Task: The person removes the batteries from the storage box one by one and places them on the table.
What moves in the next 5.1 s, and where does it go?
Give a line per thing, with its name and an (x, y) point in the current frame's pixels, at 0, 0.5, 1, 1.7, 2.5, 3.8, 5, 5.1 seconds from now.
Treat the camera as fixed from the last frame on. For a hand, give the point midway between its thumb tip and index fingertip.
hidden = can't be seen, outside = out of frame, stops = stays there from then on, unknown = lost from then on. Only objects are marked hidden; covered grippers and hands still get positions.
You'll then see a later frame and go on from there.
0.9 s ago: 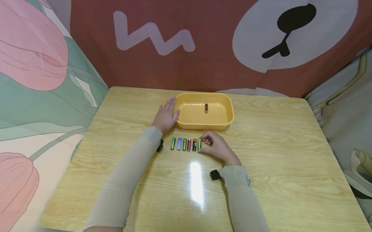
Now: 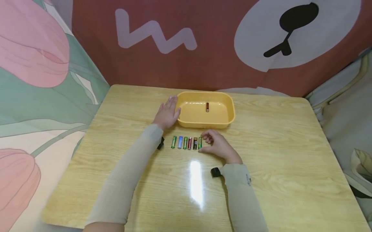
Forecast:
red battery: (208, 107) (208, 107) (208, 107) (208, 107) (208, 107) (203, 107) (199, 107) (199, 106)
right hand: (201, 145) (203, 142) (212, 132) (212, 108) (210, 101) (205, 106) (201, 108) (200, 108)

